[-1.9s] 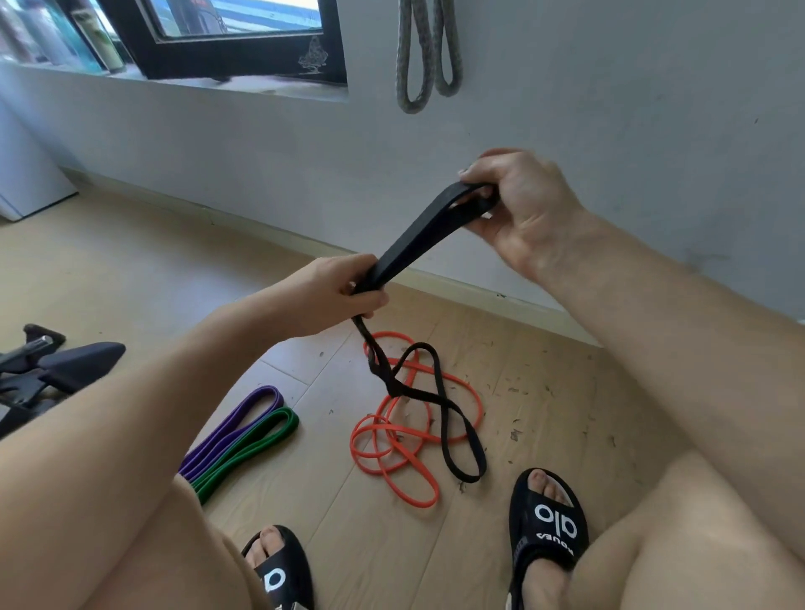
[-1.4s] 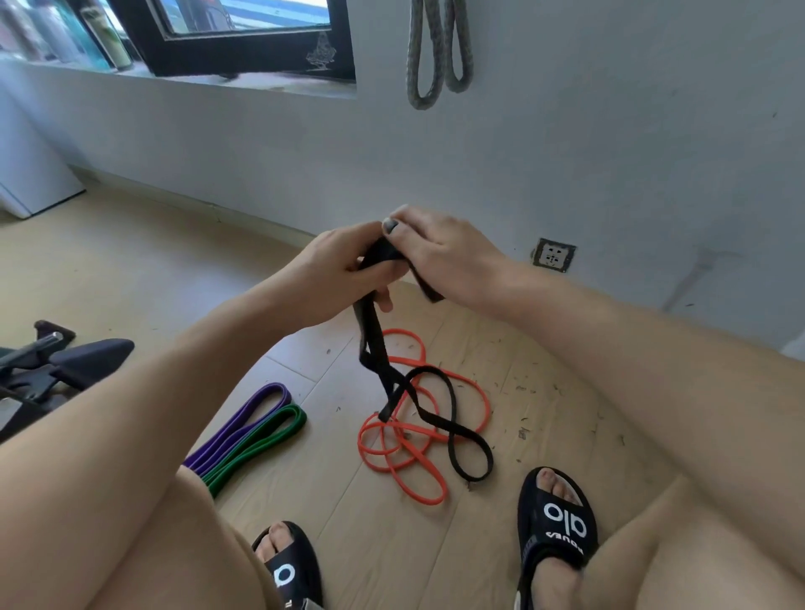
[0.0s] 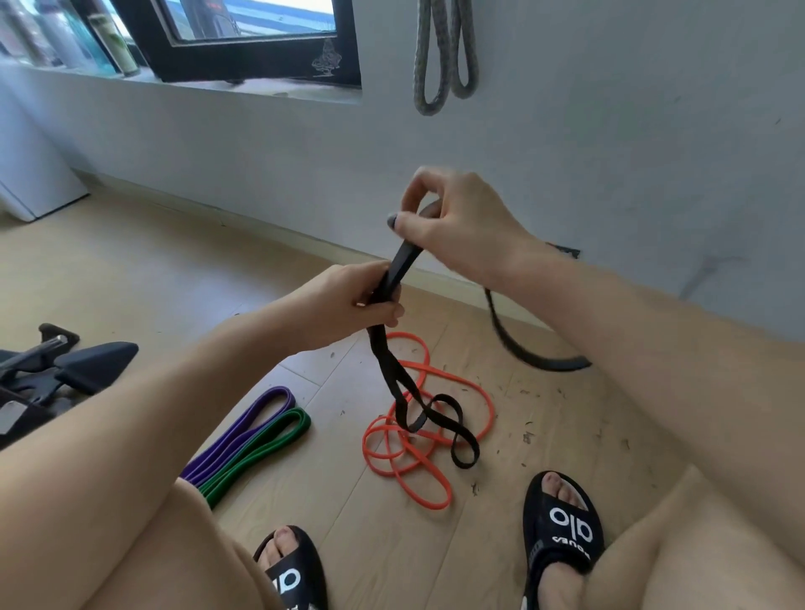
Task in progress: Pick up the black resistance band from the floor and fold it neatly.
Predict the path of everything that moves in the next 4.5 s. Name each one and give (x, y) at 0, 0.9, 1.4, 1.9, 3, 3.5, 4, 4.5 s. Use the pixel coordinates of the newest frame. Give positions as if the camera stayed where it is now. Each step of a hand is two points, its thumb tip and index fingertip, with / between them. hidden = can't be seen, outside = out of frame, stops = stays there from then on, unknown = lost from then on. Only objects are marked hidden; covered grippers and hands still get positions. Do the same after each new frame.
black resistance band: (400, 264) (399, 260) (398, 243) (409, 244) (400, 277) (445, 257) (459, 321) (474, 224)
left hand: (396, 312)/(389, 307) (404, 294)/(394, 287) (402, 270)/(399, 263) (382, 319)/(368, 310) (408, 304)/(405, 286) (386, 287)/(376, 292) (417, 299)/(417, 290) (401, 319)/(394, 312)
right hand: (392, 217)/(405, 221) (392, 207)/(404, 216) (437, 207)/(421, 259) (403, 194)/(415, 198) (394, 246)/(418, 278) (467, 215)/(478, 250) (397, 260)/(422, 300) (469, 205)/(482, 226)

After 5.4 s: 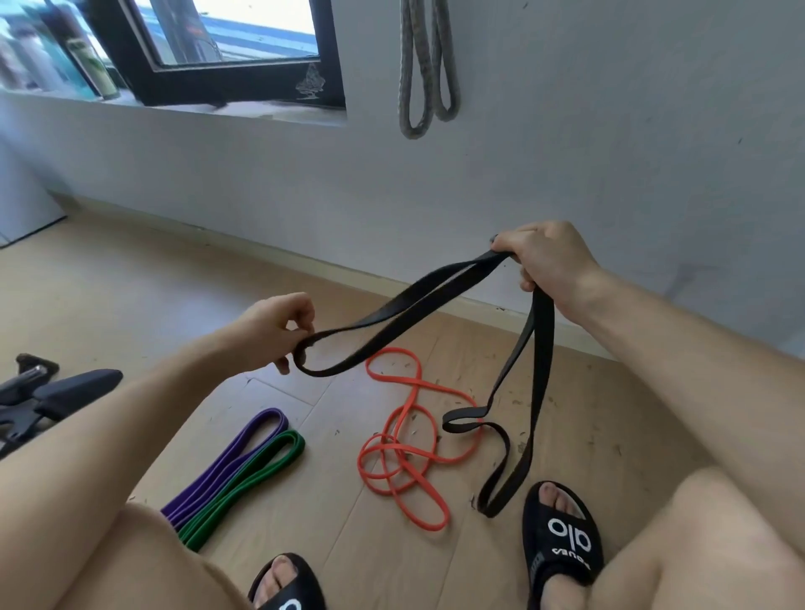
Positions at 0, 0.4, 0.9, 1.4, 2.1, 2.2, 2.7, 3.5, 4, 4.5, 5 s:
black resistance band: (484, 264) (474, 264) (467, 267) (453, 370) (414, 295) (412, 295) (401, 292) (405, 296) (388, 264) (383, 293) (392, 372)
left hand: (297, 333)/(301, 334) (333, 324)/(355, 330) (302, 329)/(299, 322) (416, 328)/(416, 318) (350, 266)/(347, 287) (341, 293)/(336, 309) (390, 331)/(383, 314) (323, 396)/(322, 383) (360, 326)/(362, 324) (389, 313)/(388, 312) (414, 344)/(401, 310)
right hand: (492, 240)/(510, 256) (481, 235)/(495, 248) (471, 244)/(495, 265) (395, 309)/(408, 322) (420, 340)/(409, 307) (433, 322)/(419, 295) (408, 304)/(392, 277) (431, 286)/(439, 277) (402, 271)/(410, 265) (395, 306)/(384, 289) (362, 252)/(365, 256)

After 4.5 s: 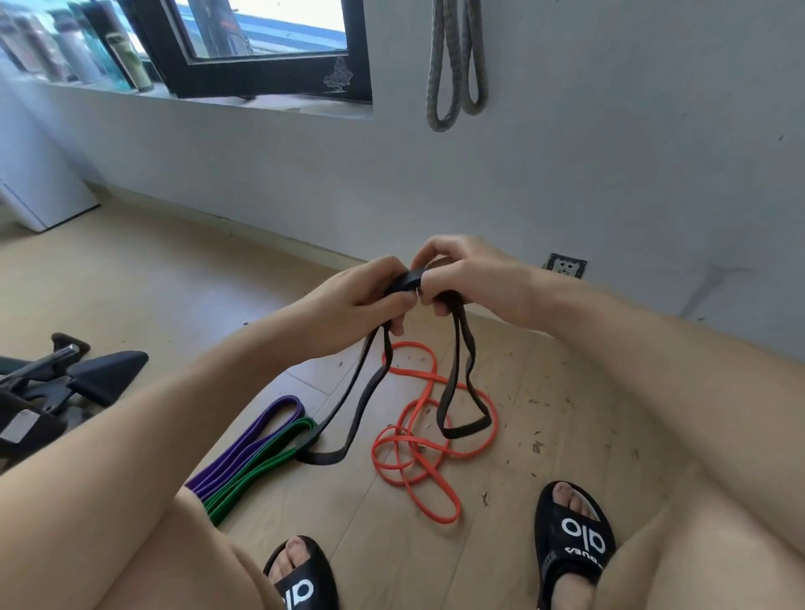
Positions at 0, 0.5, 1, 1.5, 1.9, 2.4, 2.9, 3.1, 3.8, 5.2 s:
black resistance band: (407, 280) (414, 358) (433, 313) (429, 350) (401, 363) (359, 364) (394, 325) (388, 324) (323, 330) (241, 548)
left hand: (412, 300)/(412, 300) (436, 331)/(424, 299) (448, 325)/(444, 325) (448, 330)/(433, 328) (421, 345)/(414, 333) (382, 346)/(387, 335) (416, 343)/(421, 329) (415, 338)/(419, 327) (330, 357)/(333, 347) outside
right hand: (419, 293)/(409, 276) (388, 239)/(392, 243) (395, 217)/(397, 216) (398, 200)/(405, 200) (433, 193)/(439, 193) (388, 204)/(389, 200) (326, 218)/(341, 211) (339, 205)/(352, 198) (367, 222)/(379, 219) (301, 447)/(307, 448)

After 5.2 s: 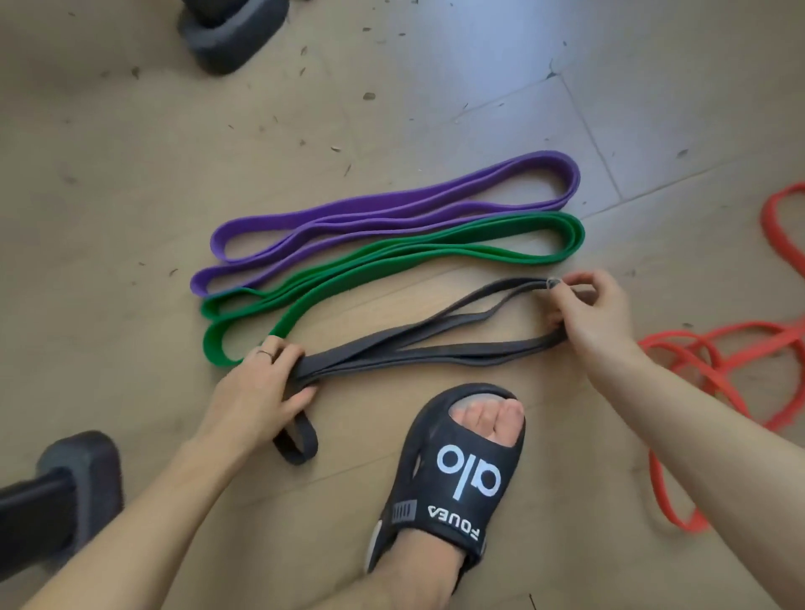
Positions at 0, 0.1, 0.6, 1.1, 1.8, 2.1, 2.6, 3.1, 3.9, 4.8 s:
black resistance band: (402, 337) (399, 337) (404, 338) (413, 341) (407, 346) (406, 344) (406, 343) (410, 334) (422, 326) (420, 319)
left hand: (315, 392)/(300, 365) (320, 396)/(304, 359) (285, 399)/(290, 366) (291, 393)/(287, 363) (253, 390)/(256, 374) (267, 416)/(265, 392) (249, 420)/(244, 410) (361, 430)/(353, 340) (341, 364)/(329, 342) (317, 374)/(307, 353)
right hand: (553, 276)/(556, 282) (557, 274)/(558, 277) (556, 272)/(559, 277) (552, 277)/(557, 272) (562, 279)/(567, 272) (549, 292)/(566, 273) (546, 288)/(566, 284) (470, 354)/(469, 294) (477, 333)/(471, 309) (482, 306)/(470, 303)

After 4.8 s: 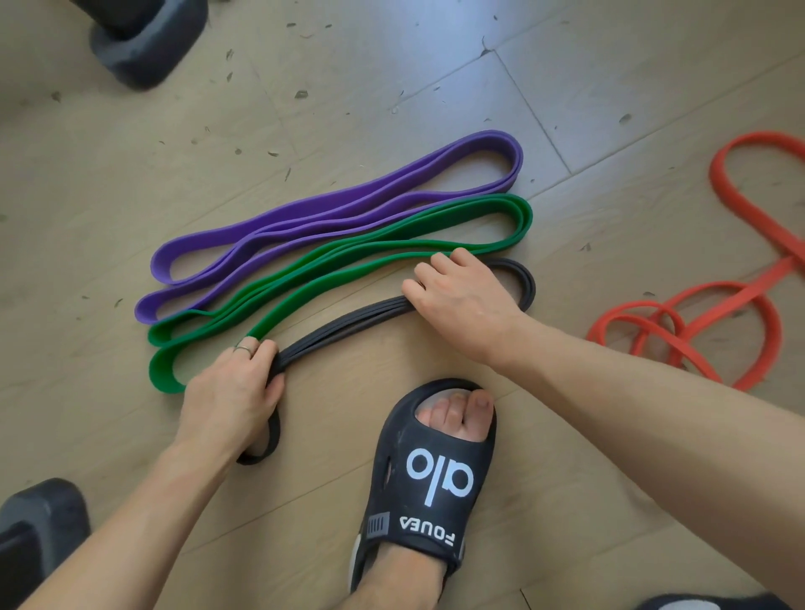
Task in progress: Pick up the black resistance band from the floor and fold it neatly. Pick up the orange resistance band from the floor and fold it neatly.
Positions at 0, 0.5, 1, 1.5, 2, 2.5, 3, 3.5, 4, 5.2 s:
black resistance band: (352, 323) (454, 309) outside stops
orange resistance band: (729, 306) (729, 306) (738, 305) outside hidden hidden hidden hidden hidden hidden
left hand: (279, 390)/(266, 369) (403, 337)/(392, 290) (586, 353)/(600, 304) unknown
right hand: (438, 299)/(427, 297) (461, 310)/(462, 271) (638, 353)/(633, 342) unknown

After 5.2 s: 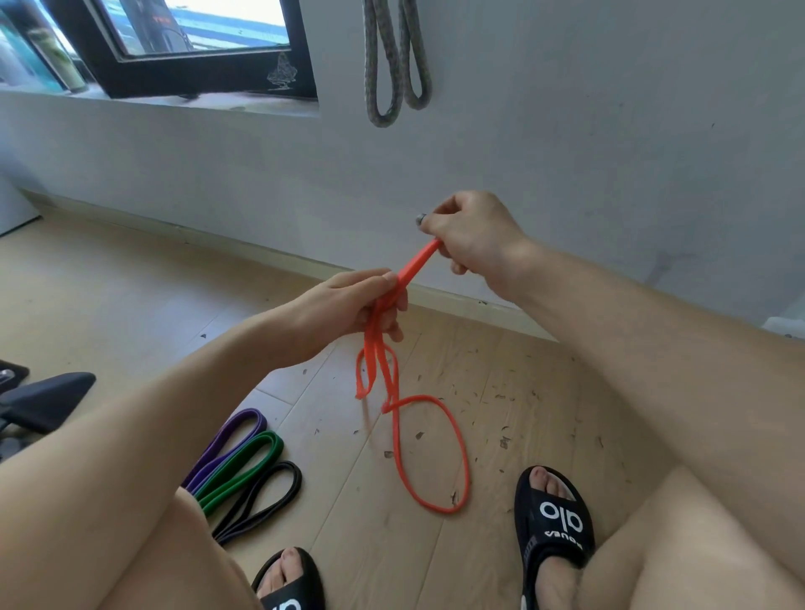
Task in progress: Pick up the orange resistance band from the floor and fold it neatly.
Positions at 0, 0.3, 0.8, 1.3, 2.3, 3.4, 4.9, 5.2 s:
orange resistance band: (379, 350) (365, 344) (377, 356) (380, 338) (355, 335) (377, 317) (361, 324) (362, 332)
left hand: (393, 277)/(406, 314) (386, 287)/(397, 326) (401, 297)/(415, 322) (386, 302)/(405, 338) (372, 299)/(404, 305) (372, 289)/(383, 296) (379, 266)/(395, 314) (372, 289)/(386, 337)
right hand: (419, 217)/(426, 225) (443, 216)/(452, 223) (415, 233)/(401, 250) (420, 226)/(422, 232) (457, 247)/(451, 263) (462, 220)/(464, 228) (433, 224)/(450, 249) (462, 202)/(470, 221)

